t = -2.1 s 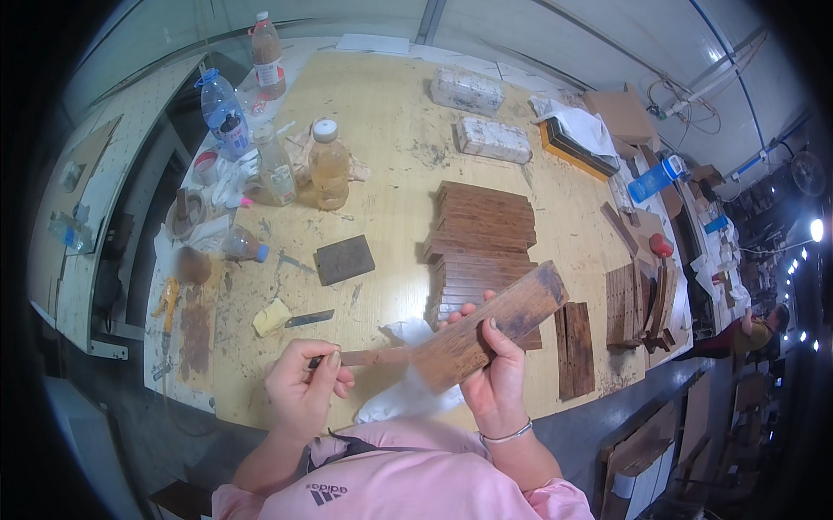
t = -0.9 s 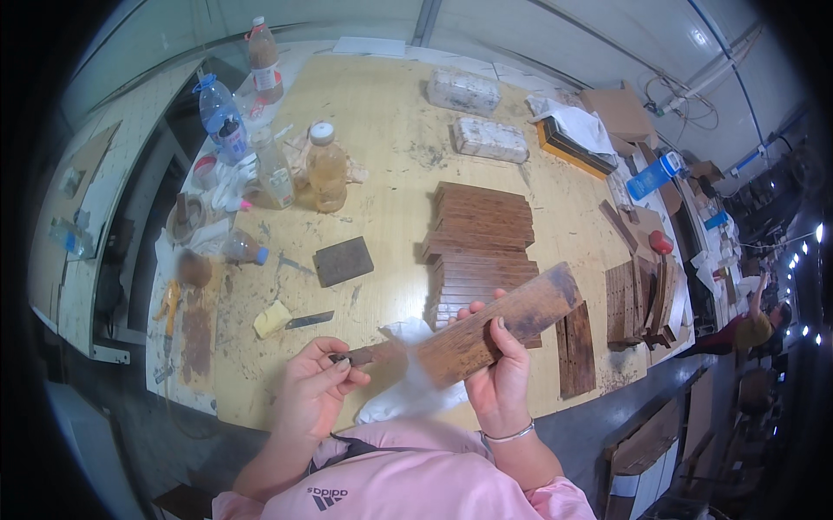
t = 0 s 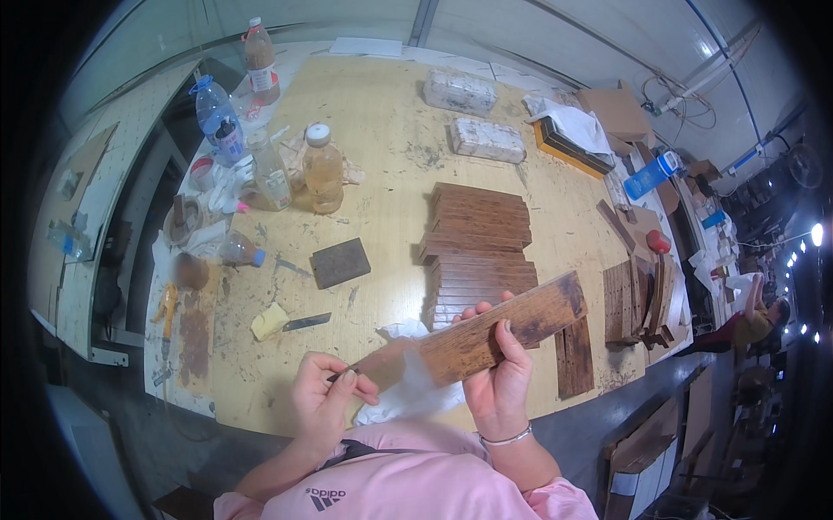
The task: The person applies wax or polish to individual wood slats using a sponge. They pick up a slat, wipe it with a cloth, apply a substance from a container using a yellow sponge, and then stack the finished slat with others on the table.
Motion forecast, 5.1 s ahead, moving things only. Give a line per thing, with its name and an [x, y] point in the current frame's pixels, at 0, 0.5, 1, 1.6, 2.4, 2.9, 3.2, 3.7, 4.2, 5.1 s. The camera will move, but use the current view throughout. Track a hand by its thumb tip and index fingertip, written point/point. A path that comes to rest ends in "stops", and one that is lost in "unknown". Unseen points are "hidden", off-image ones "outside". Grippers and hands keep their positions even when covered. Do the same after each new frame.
brown wood slat: [501, 329] [499, 328] [488, 330] [498, 329] [503, 331] [513, 333] [504, 329] [535, 328] [537, 344] [481, 309]
white cloth: [406, 393] [406, 393] [406, 393] [406, 393] [406, 393] [406, 393] [406, 393] [431, 370] [450, 341] [482, 382]
left hand: [350, 373]/[343, 370] [349, 374]/[341, 369] [349, 378]/[340, 373] [341, 377]/[334, 373] [345, 370]/[334, 366] [219, 289]/[218, 290] [172, 285]/[172, 283] [410, 400]/[423, 368] [410, 359]/[420, 337] [432, 388]/[444, 370]
right hand: [505, 320]/[505, 295] [501, 320]/[502, 294] [494, 320]/[493, 298] [501, 321]/[501, 295] [505, 324]/[505, 297] [513, 326]/[515, 298] [504, 322]/[504, 296] [543, 318]/[538, 296] [542, 336]/[533, 317] [481, 340]/[466, 329]

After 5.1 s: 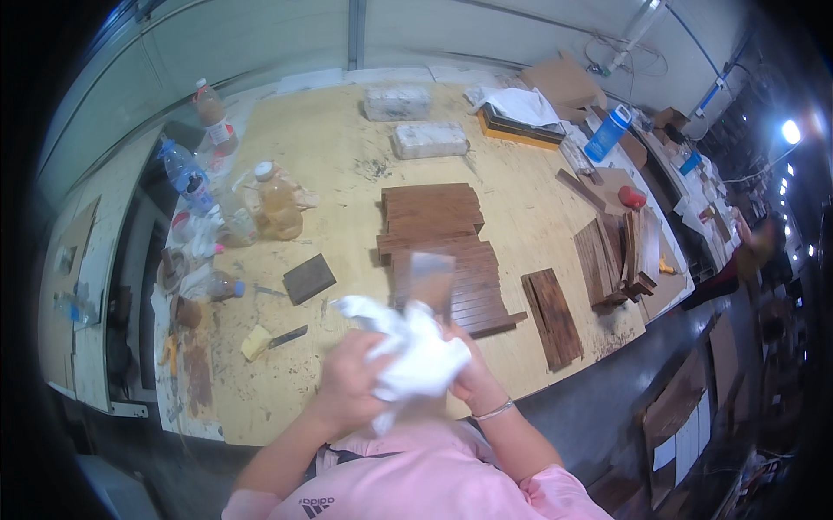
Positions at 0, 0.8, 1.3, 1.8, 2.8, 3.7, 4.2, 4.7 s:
brown wood slat: [429, 292] [439, 288] [482, 276] [444, 299] [454, 292] [453, 288] [460, 296] [454, 297]
white cloth: [410, 351] [381, 296] [378, 354] [352, 349] [359, 329] stops
yellow sponge: [255, 342] [255, 342] [255, 342] [255, 342] [383, 367] [371, 354] [360, 339] [383, 353]
left hand: [392, 374]/[396, 354] [369, 345]/[397, 335] [386, 401]/[400, 387] [393, 365]/[399, 363] [380, 383]/[368, 358] [371, 377]/[358, 355] [371, 365]/[353, 342] [375, 368]/[361, 345]
right hand: [434, 322]/[421, 315] [460, 269]/[440, 265] [506, 265]/[484, 253] [447, 298]/[450, 267] [458, 283]/[464, 259] [478, 271]/[449, 258] [504, 266]/[470, 251] [494, 273]/[453, 259]

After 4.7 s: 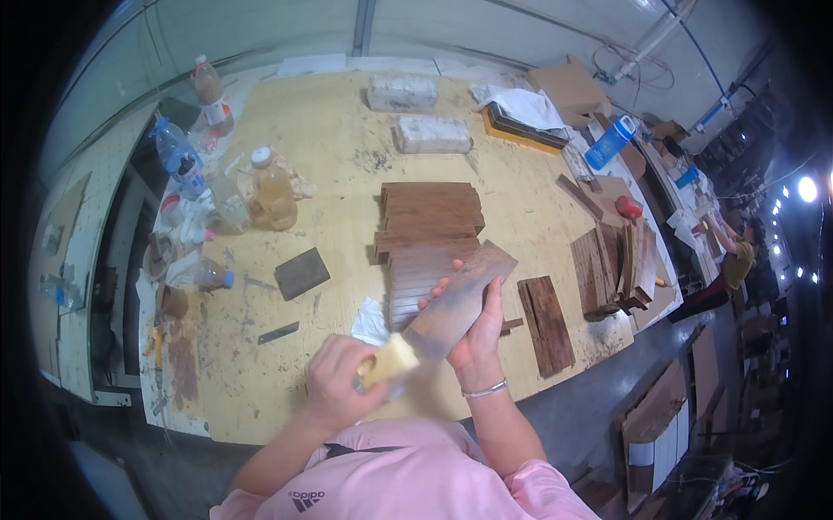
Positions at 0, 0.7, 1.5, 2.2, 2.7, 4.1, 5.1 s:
brown wood slat: [458, 303] [409, 347] [417, 342] [507, 307] [557, 324] [528, 262] [333, 165]
white cloth: [370, 328] [370, 328] [370, 328] [370, 328] [396, 356] [353, 354] [344, 347]
yellow sponge: [388, 360] [403, 330] [270, 303] [227, 337] [202, 360] stops
left hand: [373, 371]/[361, 348] [393, 345]/[387, 321] [282, 315]/[269, 304] [203, 352]/[189, 340] [376, 400]/[379, 365] [357, 382]/[350, 364] [372, 389]/[360, 368]
right hand: [498, 280]/[459, 263] [416, 304]/[379, 317] [445, 310]/[400, 321] [500, 308]/[512, 284] [493, 332]/[501, 313] [518, 272]/[532, 266] [389, 194]/[398, 191]

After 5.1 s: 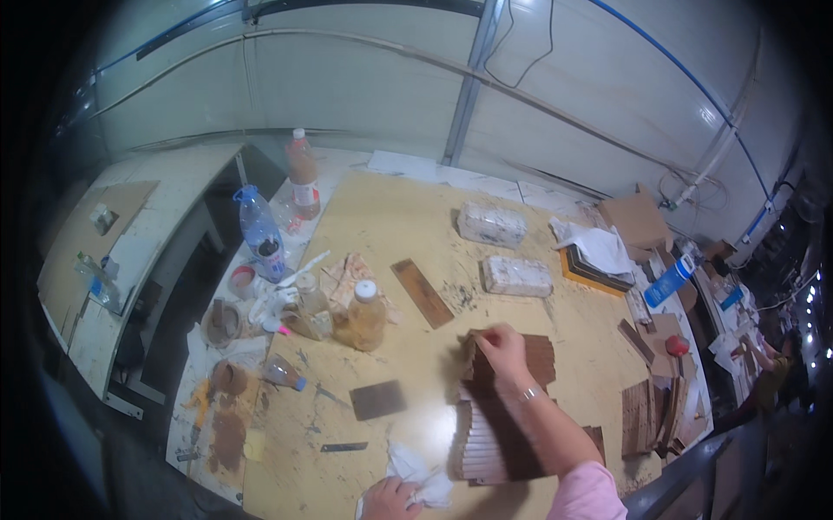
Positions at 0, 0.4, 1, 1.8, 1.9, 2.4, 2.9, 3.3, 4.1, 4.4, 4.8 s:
brown wood slat: [521, 481] [521, 481] [526, 499] [537, 459] [523, 459] [539, 466] [529, 486] [461, 475] [493, 473] stops
white cloth: [416, 478] [411, 472] [411, 481] [413, 509] [453, 478] [428, 480] [420, 490] [477, 491] [415, 479] stops
left hand: [422, 506]/[416, 488] [416, 501]/[411, 488] [421, 502]/[416, 486] [414, 509]/[427, 503] [440, 507]/[455, 497] [432, 479]/[430, 464] [419, 495]/[431, 473] [472, 493]/[491, 486] [463, 495]/[465, 486] [466, 498]/[469, 485] [457, 508]/[462, 506]
right hand: [477, 341]/[485, 339] [522, 484]/[529, 470] [522, 491]/[527, 492] [538, 447]/[544, 440] [524, 449]/[531, 442] [546, 453]/[552, 443] [543, 452]/[503, 457] [483, 460]/[447, 462] [520, 445]/[477, 446] [521, 447]/[479, 448] [517, 445]/[473, 443]

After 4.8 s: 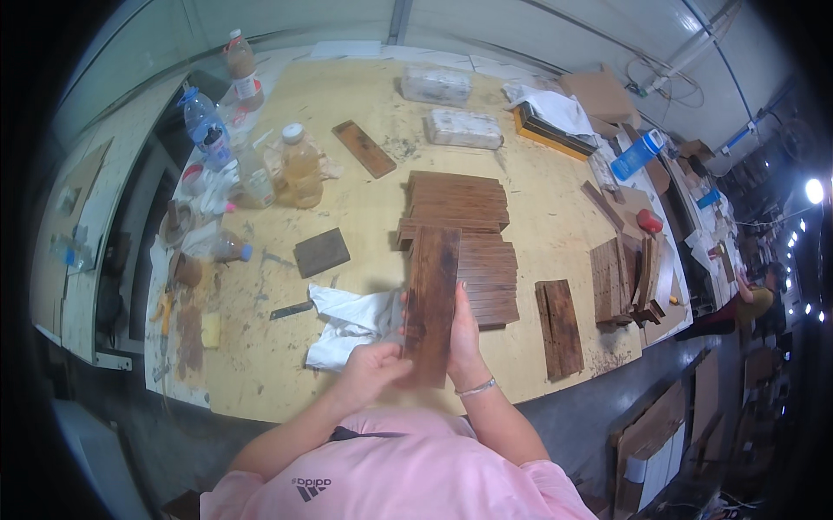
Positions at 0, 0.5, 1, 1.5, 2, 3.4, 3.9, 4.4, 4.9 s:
brown wood slat: [431, 305] [420, 304] [454, 307] [452, 277] [486, 278] [466, 278] [431, 289] [410, 330] [415, 323]
yellow sponge: [211, 330] [211, 330] [231, 322] [252, 314] [389, 318] [415, 371] [397, 358] [359, 283] [341, 272]
left hand: [407, 365]/[413, 363] [395, 358]/[404, 360] [231, 314]/[227, 307] [260, 333]/[243, 310] [393, 340]/[374, 308] [404, 386]/[409, 359] [381, 371]/[390, 342] [345, 291]/[342, 264] [342, 291]/[334, 261]
right hand: [462, 280]/[414, 282] [448, 283]/[400, 289] [477, 290]/[438, 295] [466, 263]/[438, 259] [503, 267]/[491, 243] [495, 267]/[456, 256] [460, 267]/[412, 278] [432, 302]/[393, 322] [438, 303]/[402, 316]

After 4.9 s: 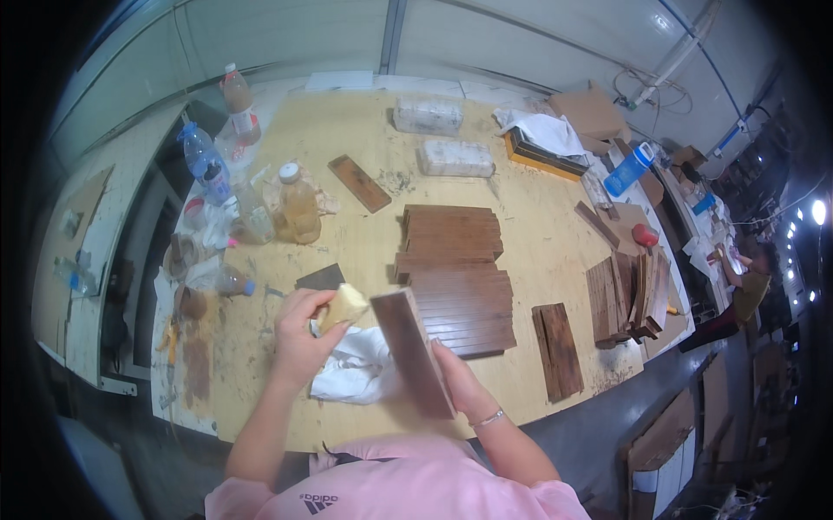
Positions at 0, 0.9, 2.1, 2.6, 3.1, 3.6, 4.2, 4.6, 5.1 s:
brown wood slat: [414, 354] [426, 341] [463, 318] [436, 342] [436, 361] [456, 353] [579, 360] [561, 342] [563, 348]
yellow sponge: [341, 308] [416, 412] [388, 375] [402, 335] [385, 297] [358, 304] [345, 336] [339, 348] [303, 366]
left hand: [343, 326]/[334, 298] [397, 404]/[405, 380] [383, 391]/[387, 370] [388, 345]/[388, 319] [380, 311]/[374, 288] [353, 319]/[352, 300] [341, 352]/[340, 330] [335, 363]/[332, 343] [306, 375]/[302, 358]
right hand: [436, 334]/[402, 347] [424, 330]/[413, 324] [465, 304]/[464, 298] [438, 335]/[431, 323] [422, 366]/[418, 345] [443, 357]/[443, 345] [565, 362]/[579, 347] [553, 336]/[568, 324] [476, 364]/[477, 351]

